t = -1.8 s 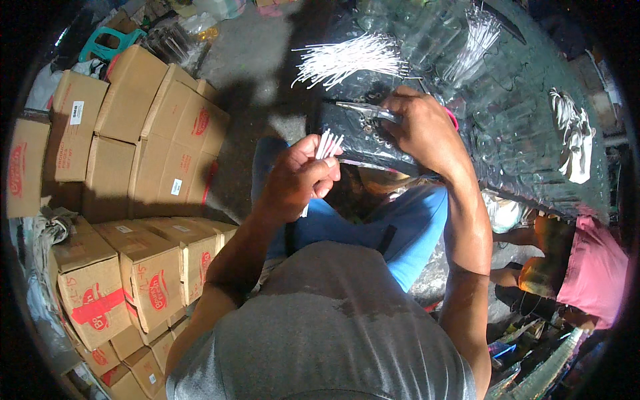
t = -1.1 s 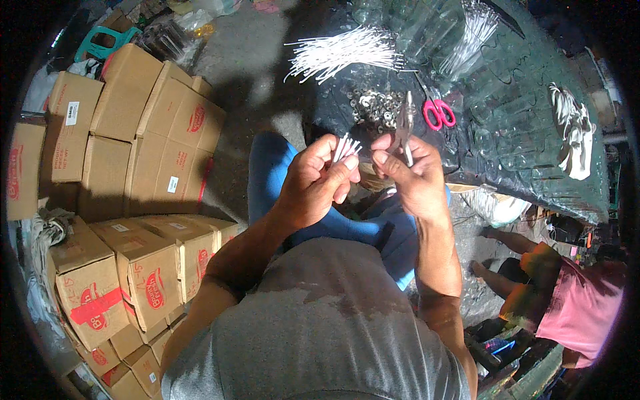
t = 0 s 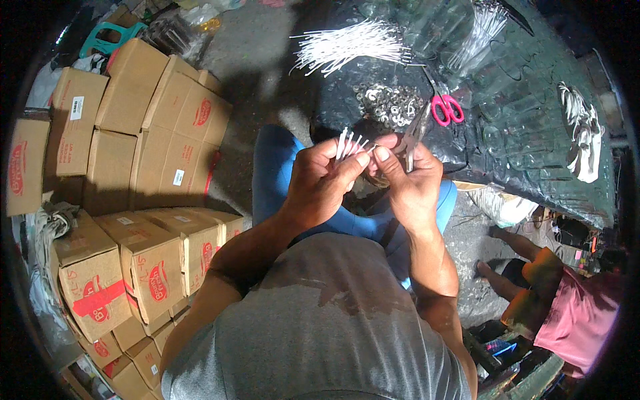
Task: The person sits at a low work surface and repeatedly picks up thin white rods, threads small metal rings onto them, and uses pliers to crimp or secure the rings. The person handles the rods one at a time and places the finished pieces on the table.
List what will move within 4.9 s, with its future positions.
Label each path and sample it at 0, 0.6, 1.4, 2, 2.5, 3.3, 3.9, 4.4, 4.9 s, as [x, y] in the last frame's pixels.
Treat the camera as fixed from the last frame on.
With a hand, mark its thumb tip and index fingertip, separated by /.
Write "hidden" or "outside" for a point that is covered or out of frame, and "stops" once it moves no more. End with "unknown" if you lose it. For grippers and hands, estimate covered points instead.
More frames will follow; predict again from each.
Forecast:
metal needle-nose pliers: [414, 135] [399, 148] [384, 166] [387, 167] [450, 114] [399, 98] [441, 104] [417, 138] [419, 144]
small bunch of thin white rods: [347, 148] [331, 142] [339, 149] [344, 155] [343, 149] [341, 139] [344, 141] [352, 152] [347, 153]
thin white rod with metal ring: [368, 149] [353, 140] [359, 150] [367, 160] hidden hidden hidden hidden hidden
left hand: [362, 157]/[366, 159] [352, 147]/[355, 149] [360, 157]/[361, 159] [354, 165]/[353, 165] [319, 50]/[314, 46] [350, 148]/[352, 147] [359, 148]/[359, 146] [366, 155]/[365, 153] [364, 158]/[364, 157]
right hand: [379, 150]/[376, 145] [392, 164]/[410, 171] [377, 181]/[404, 183] [379, 181]/[402, 183] [452, 143]/[458, 130] [410, 116]/[409, 103] [409, 124]/[412, 120] [385, 143]/[387, 143] [382, 146]/[383, 146]

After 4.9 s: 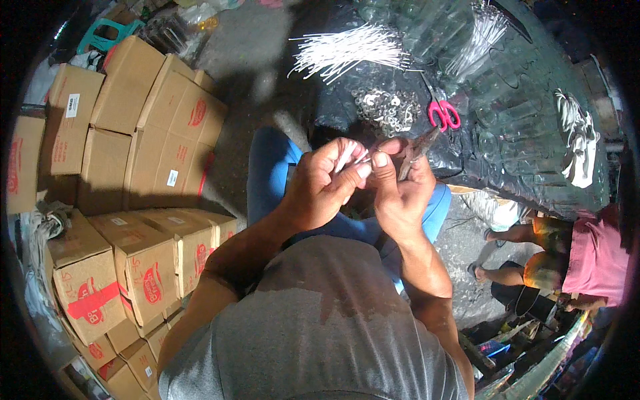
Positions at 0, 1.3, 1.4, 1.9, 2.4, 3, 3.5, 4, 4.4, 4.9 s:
metal needle-nose pliers: [417, 150] [380, 146] [380, 148] [361, 148] [360, 152] [432, 78] [390, 96] [426, 84] [423, 86] [411, 95]
small bunch of thin white rods: [345, 157] [311, 148] [306, 148] [308, 149] [309, 151] hidden hidden [336, 93] [315, 110] [286, 136]
thin white rod with metal ring: [363, 158] [340, 137] [335, 135] [334, 140] [332, 144] hidden hidden hidden hidden hidden
left hand: [362, 163]/[362, 162] [334, 144]/[343, 146] [331, 142]/[339, 142] [329, 147]/[334, 147] [331, 152]/[340, 155] [324, 92]/[324, 83] [336, 65]/[338, 56] [336, 97]/[333, 95] [332, 56]/[327, 47] [304, 138]/[308, 138]
right hand: [380, 152]/[381, 151] [372, 160]/[391, 148] [377, 163]/[400, 157] [372, 168]/[393, 165] [357, 173]/[393, 171] [428, 105]/[447, 103] [406, 115]/[408, 106] [425, 103]/[433, 96] [429, 107]/[432, 98] [424, 115]/[428, 103]

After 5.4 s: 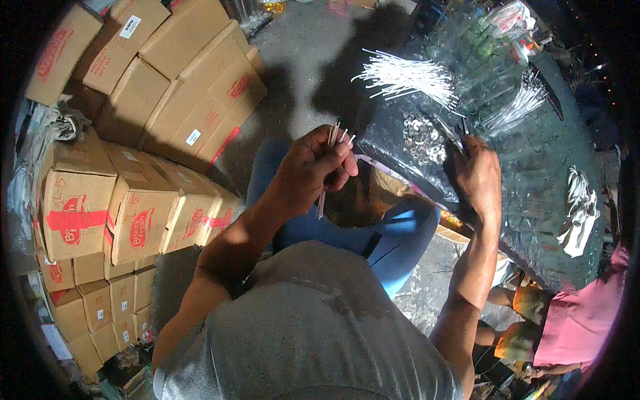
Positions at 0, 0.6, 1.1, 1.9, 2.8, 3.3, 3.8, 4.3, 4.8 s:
metal needle-nose pliers: [450, 137] [470, 142] [431, 140] [392, 155] [392, 152] [453, 127] [450, 135] [451, 133] [467, 134]
small bunch of thin white rods: [333, 143] [352, 144] [362, 150] [339, 138] [356, 136] [362, 109] [381, 114] [399, 120] [398, 132]
thin white rod with metal ring: hidden hidden [380, 148] [364, 134] [372, 136] [395, 105] hidden hidden hidden
left hand: [347, 144]/[351, 149] [365, 151]/[366, 159] [372, 153]/[373, 154] [357, 138]/[361, 143] [368, 142]/[371, 144] [366, 115]/[364, 110] [393, 82]/[389, 68] [402, 128]/[407, 137] [405, 148]/[408, 143]
right hand: [458, 154]/[462, 141] [436, 151]/[438, 147] [389, 149]/[386, 144] [396, 179]/[417, 184] [386, 176]/[414, 183] [447, 149]/[463, 164] [453, 157]/[456, 148] [454, 158]/[458, 150] [446, 147]/[445, 141]

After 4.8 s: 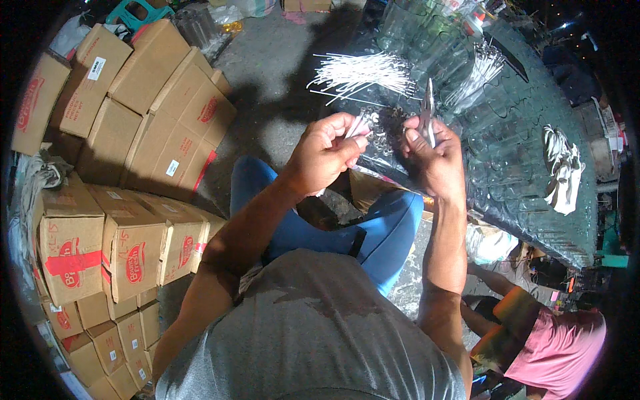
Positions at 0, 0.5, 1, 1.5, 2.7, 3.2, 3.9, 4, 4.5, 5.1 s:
metal needle-nose pliers: [427, 115] [410, 124] [414, 123] [402, 130] [371, 142] [414, 117] [407, 133] [406, 133] [396, 134] [397, 133]
small bunch of thin white rods: [356, 127] [356, 134] [354, 134] [350, 133] [331, 130] [322, 125] [331, 110] [328, 119] [334, 148] [330, 156]
thin white rod with metal ring: hidden [375, 140] [372, 139] [368, 138] [349, 129] [358, 116] hidden hidden hidden hidden
left hand: [365, 142]/[368, 136] [369, 144]/[372, 143] [366, 144]/[370, 143] [362, 142]/[365, 147] [346, 136]/[348, 132] [327, 131]/[324, 124] [333, 120]/[336, 113] [336, 133]/[337, 131] [346, 158]/[345, 155] [348, 161]/[351, 165]
right hand: [408, 132]/[406, 127] [378, 144]/[377, 136] [381, 140]/[378, 133] [373, 143]/[374, 135] [369, 164]/[396, 161] [410, 141]/[432, 154] [418, 153]/[425, 144] [420, 152]/[426, 142] [379, 153]/[377, 147] [362, 157]/[363, 146]

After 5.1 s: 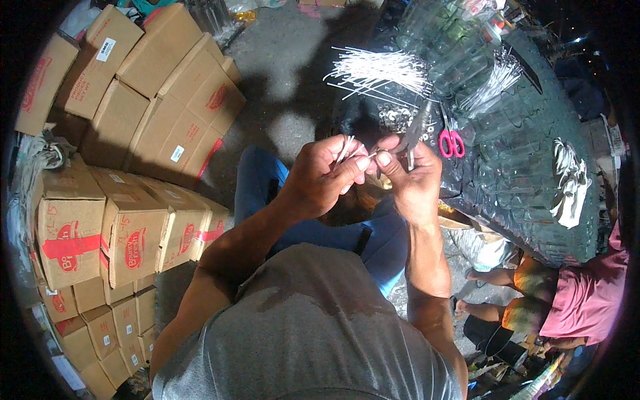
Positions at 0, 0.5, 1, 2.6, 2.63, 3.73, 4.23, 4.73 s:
metal needle-nose pliers: [415, 133] [414, 135] [410, 136] [383, 149] [383, 148] [414, 127] [465, 118] [411, 129]
small bunch of thin white rods: [345, 151] [344, 152] [344, 152] [323, 139] [324, 140] [320, 144] [323, 142] [325, 140]
thin white rod with metal ring: [371, 155] [368, 159] [368, 162] [350, 120] [351, 120] [366, 130] hidden hidden
left hand: [364, 158]/[366, 161] [360, 160]/[363, 169] [361, 164]/[365, 171] [344, 126]/[349, 130] [345, 126]/[350, 129] [331, 142]/[333, 143] [351, 71]/[352, 65] [335, 146]/[337, 146]
right hand: [378, 155]/[379, 143] [381, 155]/[377, 148] [381, 157]/[374, 149] [377, 159]/[397, 165] [377, 162]/[399, 167] [401, 141]/[426, 151] [454, 127]/[464, 143] [425, 149]/[427, 136]

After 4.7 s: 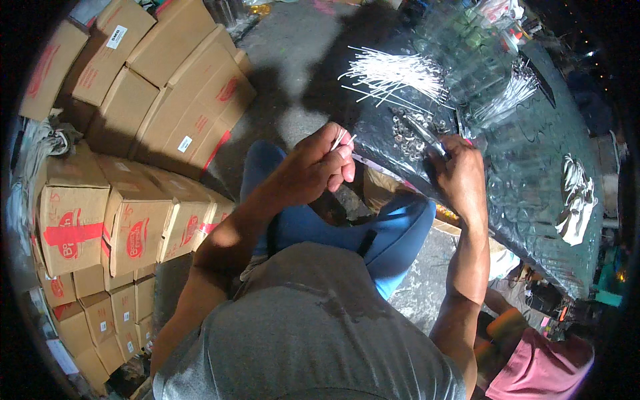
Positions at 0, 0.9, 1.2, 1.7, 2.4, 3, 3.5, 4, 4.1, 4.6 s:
metal needle-nose pliers: [424, 135] [424, 135] [424, 133] [426, 120] [406, 129] [385, 129] [388, 135] [455, 114] [480, 115] [433, 143]
small bunch of thin white rods: [338, 141] [342, 144] [345, 143] [345, 146] [338, 142] [329, 118] [338, 123] [357, 116] [360, 114] [377, 108]
thin white rod with metal ring: hidden [362, 143] [365, 143] [377, 145] [369, 138] [358, 105] [367, 118] [375, 97] hidden hidden
left hand: [347, 148]/[350, 148] [359, 147]/[362, 152] [360, 148]/[364, 152] [370, 150]/[373, 152] [362, 142]/[366, 145] [353, 112]/[360, 113] [361, 126]/[366, 122] [348, 106]/[351, 103] [355, 89]/[357, 83] [369, 114]/[369, 108]
right hand: [437, 156]/[439, 144] [436, 158]/[440, 147] [440, 155]/[444, 144] [393, 137]/[390, 133] [375, 139]/[377, 135] [385, 156]/[413, 160] [382, 158]/[408, 156] [451, 136]/[464, 152] [470, 139]/[482, 157] [443, 169]/[449, 161]

